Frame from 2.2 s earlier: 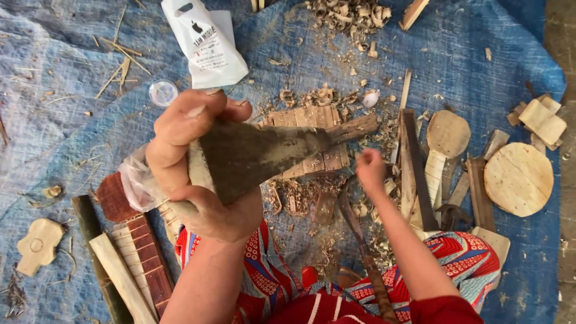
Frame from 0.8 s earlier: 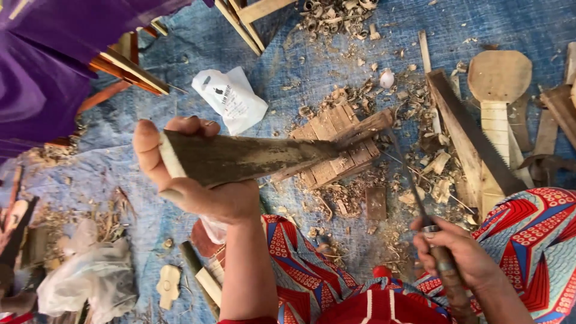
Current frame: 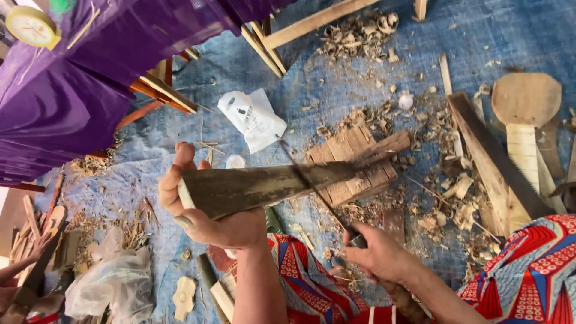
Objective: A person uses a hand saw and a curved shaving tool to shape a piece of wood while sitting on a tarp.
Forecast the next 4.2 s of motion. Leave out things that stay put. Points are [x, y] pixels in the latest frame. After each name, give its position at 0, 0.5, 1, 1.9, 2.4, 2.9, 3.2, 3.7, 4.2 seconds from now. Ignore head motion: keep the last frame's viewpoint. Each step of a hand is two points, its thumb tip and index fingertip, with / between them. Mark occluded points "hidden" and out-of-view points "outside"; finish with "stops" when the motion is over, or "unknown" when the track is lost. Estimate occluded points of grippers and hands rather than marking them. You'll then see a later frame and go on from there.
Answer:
long weathered wooden plank: [268, 183] [254, 186] [232, 152] [259, 152] [245, 143] [252, 140] [254, 156] [263, 136] [249, 136]
curved knife with wooden handle: [351, 234] [379, 232] [414, 256] [376, 295] stops
left hand: [180, 212]/[175, 171] [204, 212]/[172, 160] [239, 143]/[223, 125] [174, 151]/[193, 122] [221, 143]/[233, 108] [228, 144]/[256, 124] [225, 144]/[251, 129] [245, 143]/[268, 131] [239, 146]/[259, 133]
right hand: [338, 257]/[344, 253] [371, 248]/[375, 243] [417, 272]/[421, 266] [480, 211]/[486, 187] [389, 195]/[390, 169] [371, 181]/[366, 177] [420, 170]/[423, 171] [378, 173]/[368, 170] [377, 175]/[368, 167]

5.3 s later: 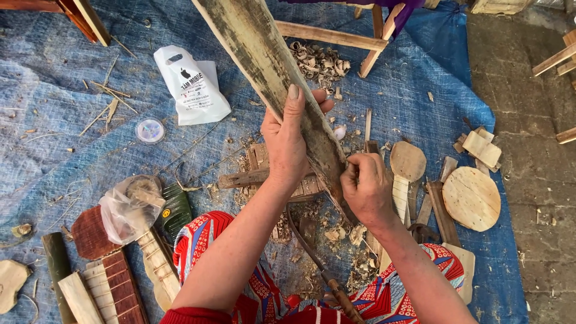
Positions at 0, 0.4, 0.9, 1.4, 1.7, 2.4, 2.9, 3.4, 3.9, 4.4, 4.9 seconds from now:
long weathered wooden plank: [281, 86] [269, 80] [382, 90] [330, 163] [325, 164] [332, 124] [354, 143] [391, 181] [422, 156] [374, 155] [334, 120]
left hand: [293, 90]/[303, 92] [287, 82]/[297, 83] [390, 180]/[383, 162] [297, 92]/[300, 102] [276, 85]/[289, 91] [359, 146]/[355, 145] [323, 110]/[323, 109] [378, 227]/[410, 169] [417, 171]/[408, 137] [266, 94]/[289, 88] [270, 59]/[278, 62]
right hand: [355, 163]/[351, 158] [347, 193]/[349, 180] [374, 208]/[377, 202] [387, 238]/[386, 236] [381, 237]/[371, 239] [341, 215]/[338, 207] [359, 208]/[347, 210] [401, 176]/[390, 192] [406, 169]/[385, 169] [477, 196]/[436, 197] [344, 225]/[344, 216]

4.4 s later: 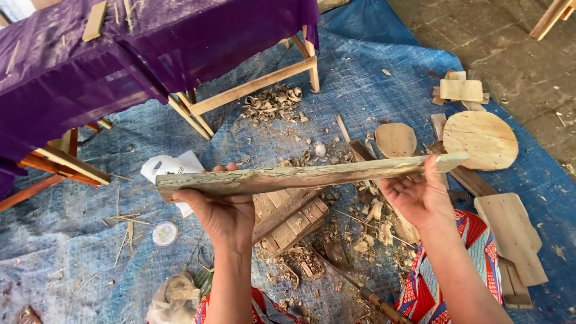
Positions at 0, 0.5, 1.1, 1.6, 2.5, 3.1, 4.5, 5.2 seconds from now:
long weathered wooden plank: [311, 176] [246, 177] [197, 186] [207, 180] [209, 190] [209, 192] [184, 191] [184, 193]
curved knife with wooden handle: [360, 288] [360, 288] [368, 298] [361, 265] [286, 253] [303, 245] [285, 251] [288, 242]
left hand: [177, 195]/[202, 173] [146, 182]/[175, 165] [137, 192]/[140, 178] [166, 177]/[162, 168] [167, 188]/[158, 195] [158, 185]/[148, 192] [130, 175]/[126, 199] [128, 178]/[126, 199]
right hand: [437, 151]/[410, 168] [350, 235]/[345, 228] [371, 307]/[358, 305] [366, 275]/[349, 270] [299, 283]/[301, 279] [305, 264]/[303, 264] [289, 267]/[288, 264] [292, 260]/[292, 258]

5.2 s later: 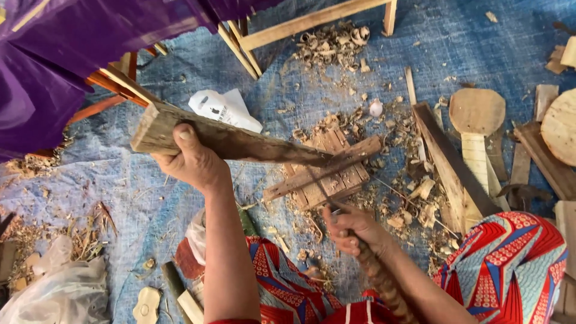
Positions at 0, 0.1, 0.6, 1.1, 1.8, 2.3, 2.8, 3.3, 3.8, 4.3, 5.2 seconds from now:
long weathered wooden plank: [232, 142] [230, 142] [233, 148] [233, 148] [221, 154] [215, 161] [184, 164] [166, 171] [189, 169] [268, 166] [311, 166]
curved knife with wooden handle: [335, 212] [326, 216] [330, 216] [351, 224] [350, 220] [440, 224] [408, 244] [391, 237] stops
short brown wooden stick: [322, 170] [322, 170] [322, 170] [322, 170] [322, 170] [322, 170] [322, 170] [319, 166] [312, 164] stops
left hand: [177, 120]/[176, 140] [173, 119]/[173, 140] [181, 123]/[176, 138] [184, 122]/[180, 145] [133, 136]/[138, 140] [68, 201]/[78, 181] [79, 197]/[86, 170] [80, 186]/[103, 166] [92, 185]/[118, 164] [133, 167]/[169, 131] [222, 140]/[256, 118]
right hand: [334, 222]/[333, 220] [329, 230]/[327, 225] [330, 232]/[329, 229] [343, 221]/[340, 216] [347, 225]/[347, 224] [429, 228]/[430, 224] [394, 221]/[399, 202] [345, 163]/[353, 146] [357, 198]/[359, 192] [386, 183]/[396, 160] [359, 249]/[363, 217]

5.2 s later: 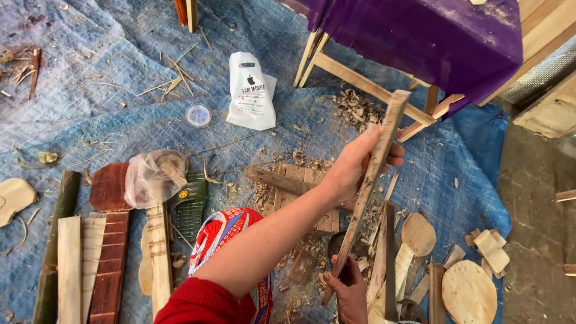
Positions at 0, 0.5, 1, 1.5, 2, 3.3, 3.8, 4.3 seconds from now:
long weathered wooden plank: [367, 193] [357, 190] [355, 188] [362, 185] [383, 173] [355, 117] [380, 145] [374, 137]
curved knife with wooden handle: [335, 248] [335, 248] [335, 248] [335, 248] [335, 248] [359, 281] [298, 241] [307, 245]
left hand: [374, 129]/[399, 136] [372, 126]/[378, 130] [370, 125]/[362, 116] [365, 114]/[365, 108] [394, 168]/[389, 135] [365, 102]/[362, 83] [349, 92]/[365, 73] [343, 79]/[352, 63]
right hand: [325, 278]/[338, 255] [315, 281]/[320, 255] [331, 271]/[321, 264] [339, 270]/[334, 263] [356, 268]/[351, 266] [352, 297]/[346, 287] [311, 281]/[307, 279] [309, 277]/[305, 274]

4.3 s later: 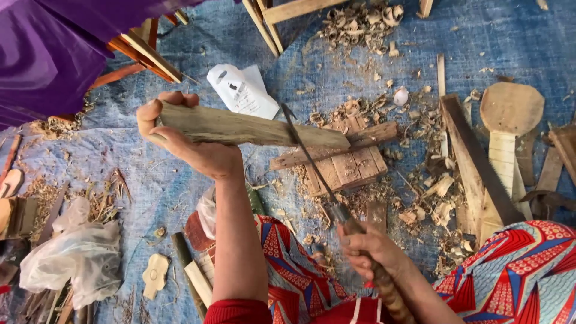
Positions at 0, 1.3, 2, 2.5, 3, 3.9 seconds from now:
curved knife with wooden handle: [342, 212] [328, 221] [327, 218] [343, 204] [345, 198] [330, 207]
left hand: [154, 134]/[159, 107] [167, 112]/[162, 95] [172, 102]/[165, 94] [171, 100]/[163, 91] [173, 97]/[166, 91] [172, 91]/[162, 86]
right hand: [346, 246]/[344, 244] [345, 256]/[340, 250] [339, 252]/[341, 250] [349, 238]/[343, 231] [350, 226]/[349, 225] [343, 235]/[337, 229]

